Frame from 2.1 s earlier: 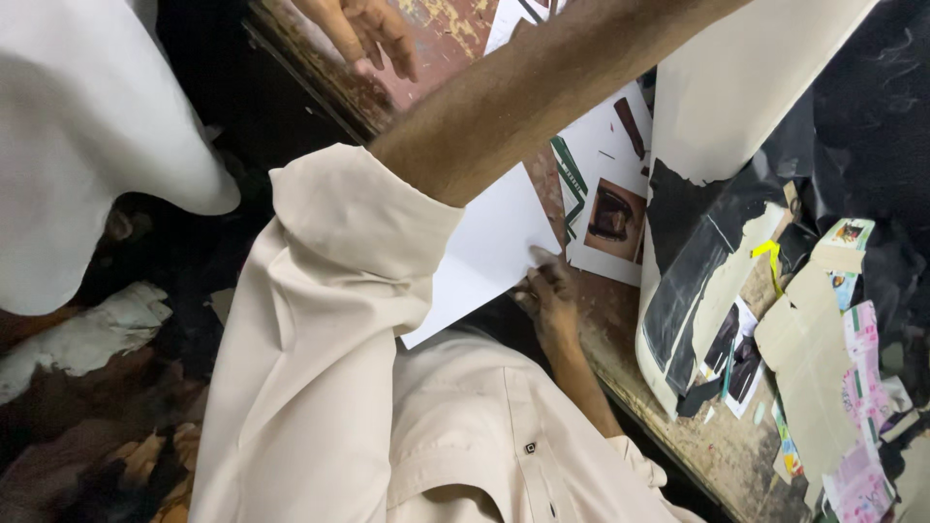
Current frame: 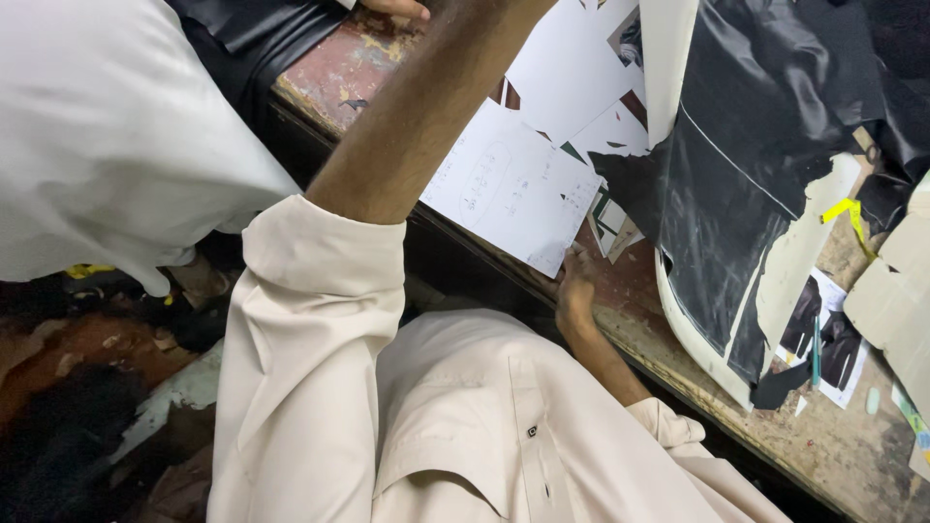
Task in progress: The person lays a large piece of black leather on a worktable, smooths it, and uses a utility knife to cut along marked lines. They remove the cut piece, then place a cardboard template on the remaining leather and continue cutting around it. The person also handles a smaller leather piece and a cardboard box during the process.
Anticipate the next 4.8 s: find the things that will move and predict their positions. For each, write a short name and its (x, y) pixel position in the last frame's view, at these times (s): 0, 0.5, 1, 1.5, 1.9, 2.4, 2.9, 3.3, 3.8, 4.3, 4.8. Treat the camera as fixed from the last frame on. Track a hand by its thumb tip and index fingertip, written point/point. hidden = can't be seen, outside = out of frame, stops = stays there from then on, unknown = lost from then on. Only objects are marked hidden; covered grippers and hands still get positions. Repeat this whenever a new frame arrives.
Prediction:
large black leather hide: hidden hidden (806, 117) (736, 144) (739, 142) (690, 128) (676, 132) (673, 130) (673, 123) stops
teal utility knife: (815, 353) (815, 353) (815, 353) (815, 353) (815, 353) (815, 353) (789, 331) (837, 345) (828, 314) (782, 182) (653, 100)
large off-white cutting mat: hidden hidden (722, 93) (649, 142) (680, 147) stops
white paper sheet with handwritten notes: (509, 186) (462, 41) stops
right hand: (567, 252)/(561, 244) (393, 298)/(373, 306) (474, 363)/(449, 328) (522, 351)/(505, 325) (600, 352)/(588, 323) (799, 362)/(811, 348) (788, 344)/(799, 341) (826, 347)/(835, 351) (818, 318)/(841, 306) (779, 197)/(775, 167) (656, 112)/(644, 85)

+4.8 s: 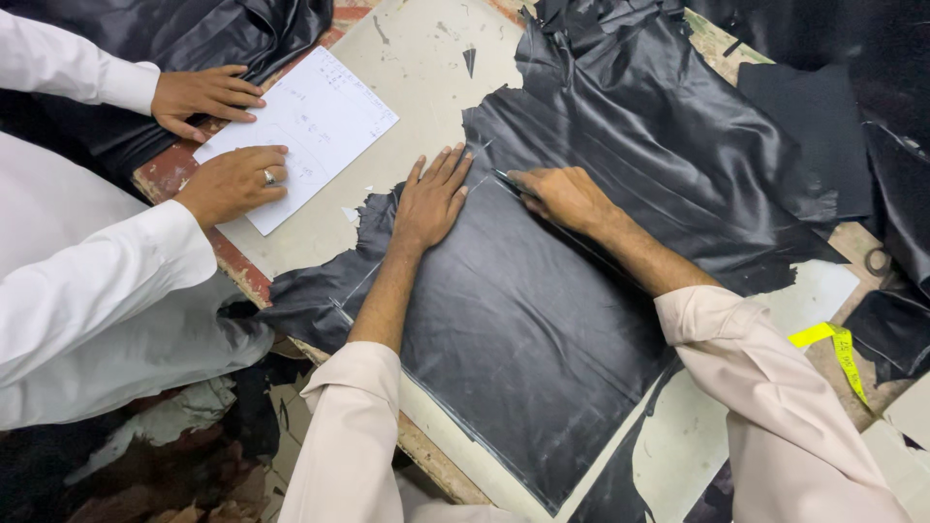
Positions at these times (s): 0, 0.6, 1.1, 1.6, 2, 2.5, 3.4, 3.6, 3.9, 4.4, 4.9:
right hand: (526, 201)/(509, 173) (520, 203)/(499, 174) (522, 202)/(501, 174) (527, 202)/(512, 179) (524, 202)/(510, 174) (524, 191)/(521, 166) (527, 189)/(529, 170) (530, 188)/(531, 169) (531, 191)/(531, 170) (538, 196)/(543, 175) (534, 198)/(545, 175)

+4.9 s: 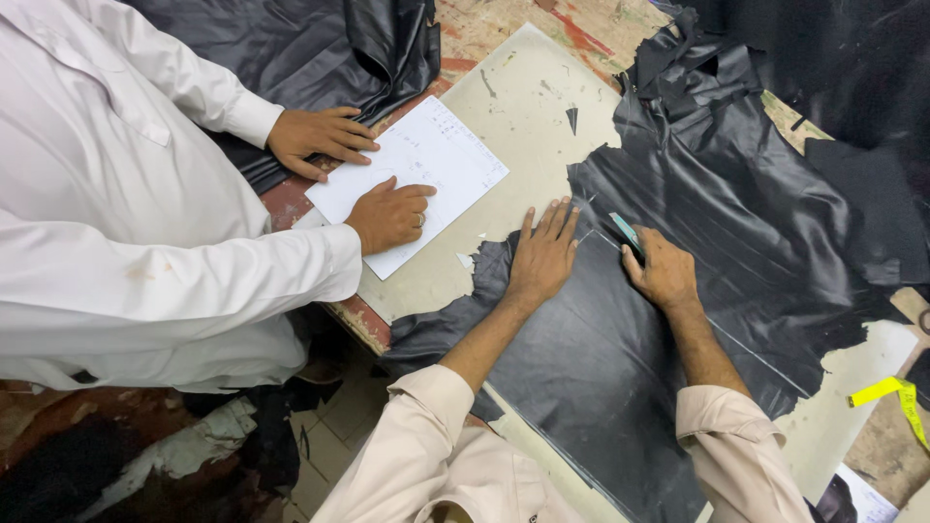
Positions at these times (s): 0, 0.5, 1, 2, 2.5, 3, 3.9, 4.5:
left hand: (575, 243)/(574, 209) (577, 246)/(574, 209) (596, 211)/(580, 182) (583, 209)/(592, 196) stops

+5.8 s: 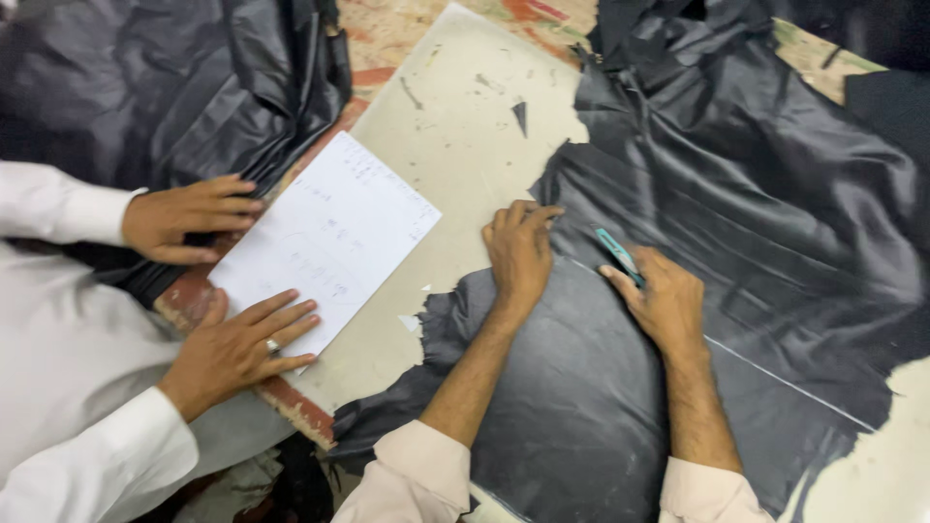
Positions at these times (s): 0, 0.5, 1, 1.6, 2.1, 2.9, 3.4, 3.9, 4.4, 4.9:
large black leather hide: (690, 269) (704, 271) (696, 276) (709, 284) (709, 289) (710, 288) (704, 285) (701, 275) (698, 263) (702, 255)
teal utility knife: (620, 257) (605, 258) (584, 310) (681, 351) (597, 266) (609, 272) (643, 296) (735, 349) (824, 406) (904, 489)
left hand: (547, 223)/(559, 209) (555, 230)/(532, 181) (546, 228)/(534, 182) (555, 224)/(538, 179) (552, 224)/(537, 182) (549, 223)/(534, 180) (542, 221)/(527, 176) stops
right hand: (605, 270)/(624, 250) (608, 268)/(605, 246) (599, 320)/(594, 304) (688, 368)/(679, 347) (609, 275)/(597, 257) (599, 273)/(584, 250) (627, 294)/(612, 269) (722, 355)/(699, 323) (828, 419)/(796, 382) outside/(897, 476)

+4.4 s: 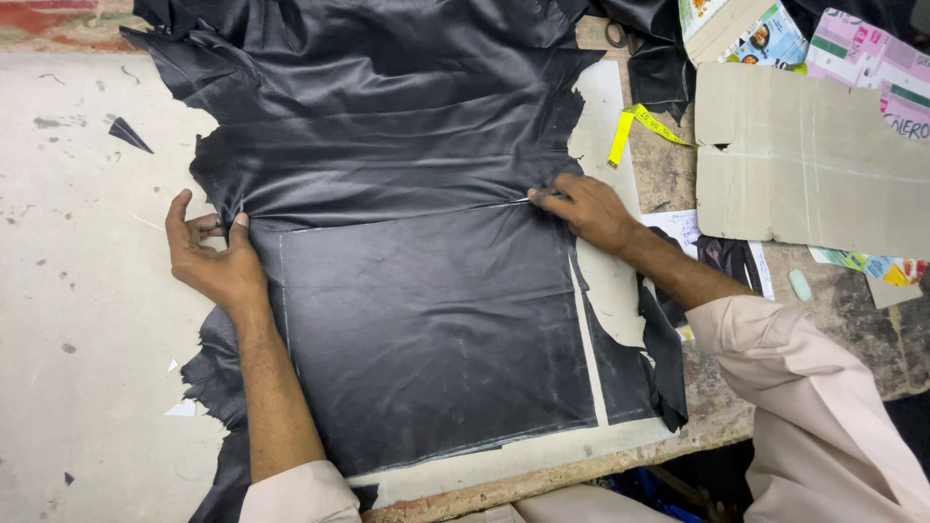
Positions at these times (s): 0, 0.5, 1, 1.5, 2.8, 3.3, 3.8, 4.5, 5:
large black leather hide: (400, 160) (399, 151) (409, 136) (418, 154) (416, 183) (399, 117) (403, 105) (403, 105) (376, 93)
rectangular black leather panel: hidden hidden hidden hidden (438, 330) (438, 330) (432, 319) (634, 297) (753, 227)
teal utility knife: (559, 198) (632, 212) (697, 286) (314, 256) outside (627, 345) (679, 336) stops
narrow black leather offcut: hidden (658, 357) (675, 325) stops
left hand: (247, 221)/(189, 195) (248, 219)/(192, 192) (263, 209)/(210, 186) (280, 212)/(233, 176) (272, 203)/(230, 175) (262, 204)/(193, 166) (312, 379)/(262, 362) (396, 288)/(360, 259) (235, 403)/(181, 402)
right hand: (565, 205)/(531, 195) (645, 235)/(620, 209) (700, 298)/(701, 275) (299, 269)/(303, 236) outside/(342, 509) (620, 364)/(634, 350) (549, 359)/(560, 354) (780, 259)/(758, 229) (662, 282)/(663, 254)

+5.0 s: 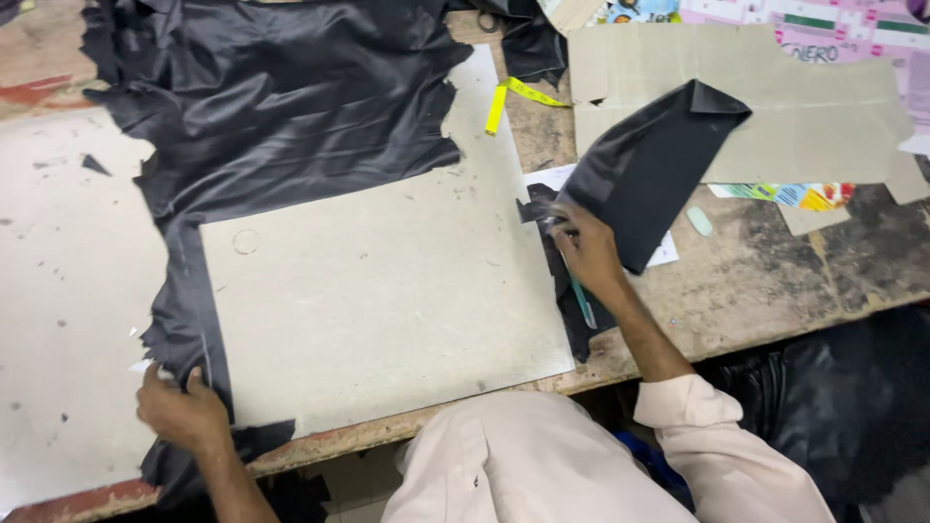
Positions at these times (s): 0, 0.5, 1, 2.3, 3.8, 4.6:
large black leather hide: (291, 109) (291, 110) (344, 251) (353, 272) (340, 281) (319, 288)
rectangular black leather panel: (654, 171) (654, 171) (654, 171) (654, 171) (654, 171) (649, 152)
left hand: (201, 376)/(155, 374) (140, 401)/(109, 390) outside (501, 330)/(481, 276) (227, 254)/(200, 223) (235, 322)/(227, 297)
right hand: (559, 235)/(558, 210) (435, 160)/(447, 154) (490, 320)/(503, 327) (473, 404)/(467, 387) (469, 192)/(474, 149) (715, 141)/(722, 145)

